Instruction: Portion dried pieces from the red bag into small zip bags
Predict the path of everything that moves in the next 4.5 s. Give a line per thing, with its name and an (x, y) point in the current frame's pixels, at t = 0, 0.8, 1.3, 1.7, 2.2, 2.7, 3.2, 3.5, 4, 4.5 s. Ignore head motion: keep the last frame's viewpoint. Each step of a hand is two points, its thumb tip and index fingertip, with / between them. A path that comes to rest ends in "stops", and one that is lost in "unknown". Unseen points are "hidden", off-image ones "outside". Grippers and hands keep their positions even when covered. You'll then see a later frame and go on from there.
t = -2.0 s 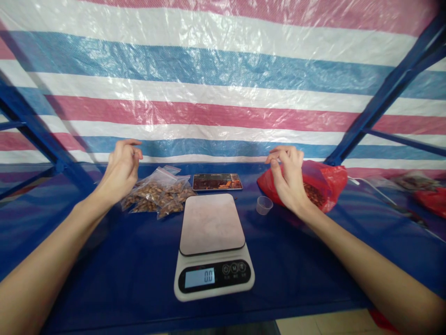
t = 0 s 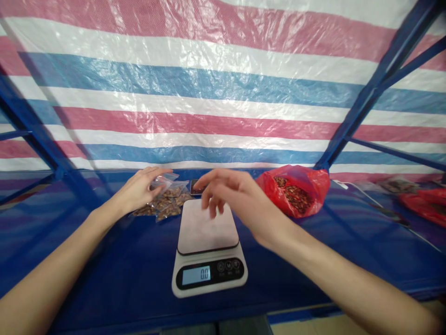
small zip bag of dried pieces: (162, 185) (190, 169) (205, 164) (211, 158) (214, 165) (218, 160) (216, 157) (216, 155) (215, 153) (214, 152)
left hand: (166, 184)/(174, 172) (207, 160)/(217, 125) (213, 160)/(218, 134) (216, 148)/(205, 148) (220, 151)/(213, 163) (220, 148)/(217, 159) (224, 142)/(220, 156) (225, 150)/(223, 156) (223, 153)/(223, 156) (219, 150)/(221, 156)
right hand: (207, 197)/(194, 195) (204, 154)/(206, 156) (210, 157)/(213, 164) (213, 153)/(214, 154) (203, 157)/(208, 158) (210, 152)/(215, 155) (213, 148)/(217, 152) (212, 144)/(216, 150) (213, 146)/(220, 149) (211, 143)/(219, 148)

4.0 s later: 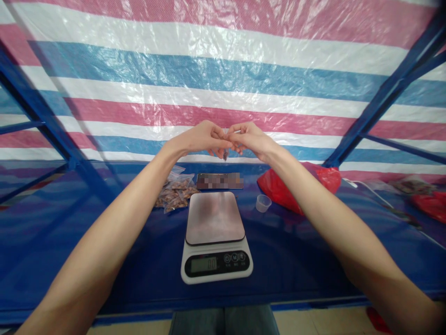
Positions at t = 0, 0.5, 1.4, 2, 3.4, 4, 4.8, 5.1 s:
small zip bag of dried pieces: (225, 147) (225, 147) (224, 144) (221, 129) (295, 172) (298, 178) (303, 178) (302, 178)
left hand: (232, 147)/(231, 151) (227, 145)/(229, 151) (220, 143)/(214, 148) (214, 122)/(212, 130) (172, 169)/(163, 180) stops
right hand: (222, 140)/(229, 143) (220, 137)/(228, 143) (223, 143)/(232, 134) (225, 127)/(220, 131) (281, 172)/(289, 163) (291, 169)/(298, 177) (295, 168)/(302, 175) (304, 165)/(305, 172)

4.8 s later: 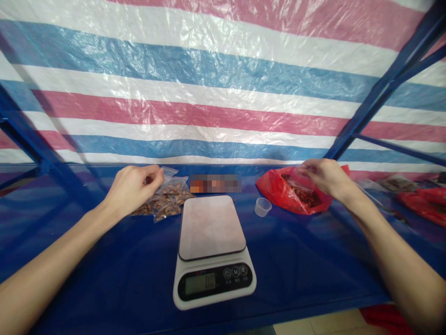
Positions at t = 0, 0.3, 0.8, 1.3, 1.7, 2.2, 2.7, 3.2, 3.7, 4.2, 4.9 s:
small zip bag of dried pieces: (301, 179) (300, 178) (312, 164) (291, 264) (262, 230) (267, 232) stops
small zip bag of dried pieces: hidden hidden hidden hidden hidden hidden (171, 183) (215, 173) (219, 181) (220, 188) (220, 181)
left hand: (163, 174)/(152, 186) (164, 174)/(152, 185) (164, 174)/(152, 186) (165, 174)/(153, 187) (168, 176)/(159, 189) (157, 167)/(161, 172) (171, 174)/(173, 166) (221, 167)/(207, 180) (231, 178)/(221, 188) (222, 183)/(217, 190) (217, 181)/(213, 191)
right hand: (293, 168)/(301, 176) (302, 165)/(302, 173) (325, 152)/(320, 160) (308, 316)/(281, 275) (273, 249)/(254, 232) (182, 187)/(171, 183) (176, 171)/(178, 180) (225, 157)/(226, 156) (226, 171)/(225, 174) (214, 178)/(217, 181) (226, 177)/(226, 180)

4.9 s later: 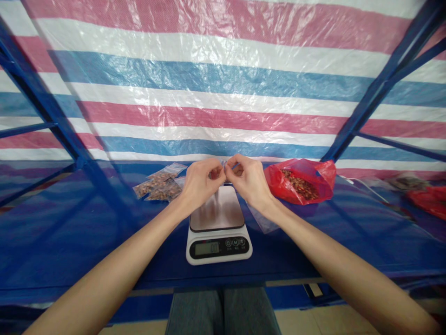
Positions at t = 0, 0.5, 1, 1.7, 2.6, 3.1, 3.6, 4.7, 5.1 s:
small zip bag of dried pieces: (224, 171) (224, 169) (223, 170) (228, 157) (303, 175) (303, 173) (303, 171) (273, 224) (274, 229)
left hand: (221, 171)/(218, 179) (215, 171)/(213, 177) (214, 169)/(212, 175) (199, 150)/(203, 166) (196, 156)/(200, 170) (194, 156)/(199, 168) (195, 157)/(199, 170) (180, 158)/(180, 169) (173, 156)/(180, 152)
right hand: (228, 168)/(228, 171) (231, 170)/(229, 166) (227, 161)/(230, 155) (236, 155)/(234, 158) (303, 173)/(309, 171) unknown

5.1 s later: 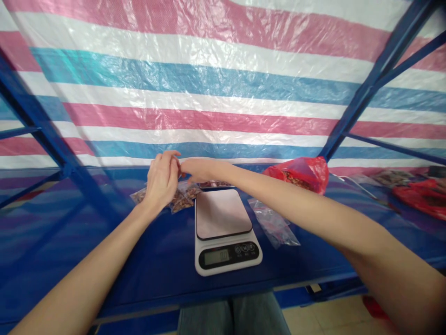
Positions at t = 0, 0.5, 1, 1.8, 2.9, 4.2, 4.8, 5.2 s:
small zip bag of dried pieces: hidden (186, 182) (188, 171) (231, 166) (233, 178) (228, 176) (225, 177) (231, 170)
left hand: (175, 160)/(181, 156) (176, 161)/(180, 154) (175, 160)/(176, 151) (234, 159)/(226, 167) (234, 180)/(230, 183) (234, 178)/(226, 182) (221, 175)/(214, 185) (219, 174)/(214, 183)
right hand: (189, 183)/(181, 183) (188, 190)/(177, 183) (194, 162)/(194, 167) (219, 156)/(227, 162) (229, 173)/(232, 176) (224, 171)/(228, 175) (226, 173)/(232, 178) (229, 173)/(234, 168)

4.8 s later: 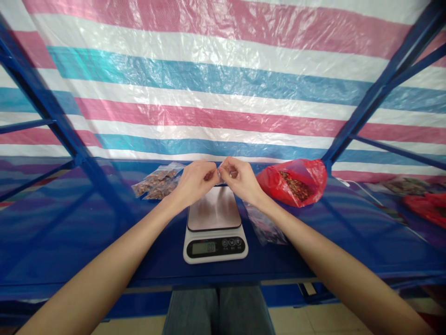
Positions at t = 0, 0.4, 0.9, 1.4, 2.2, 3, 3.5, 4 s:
small zip bag of dried pieces: (220, 174) (226, 167) (218, 156) (219, 165) (309, 178) (298, 177) (301, 168) (276, 208)
left hand: (216, 171)/(208, 181) (214, 170)/(208, 179) (205, 153)/(206, 163) (213, 156)/(207, 172) (200, 162)/(196, 174) stops
right hand: (221, 170)/(226, 175) (223, 170)/(229, 165) (227, 156)/(219, 162) (225, 157)/(223, 160) (310, 178)/(313, 173) (295, 170)/(295, 173) (305, 159)/(303, 164) (280, 201)/(266, 201)

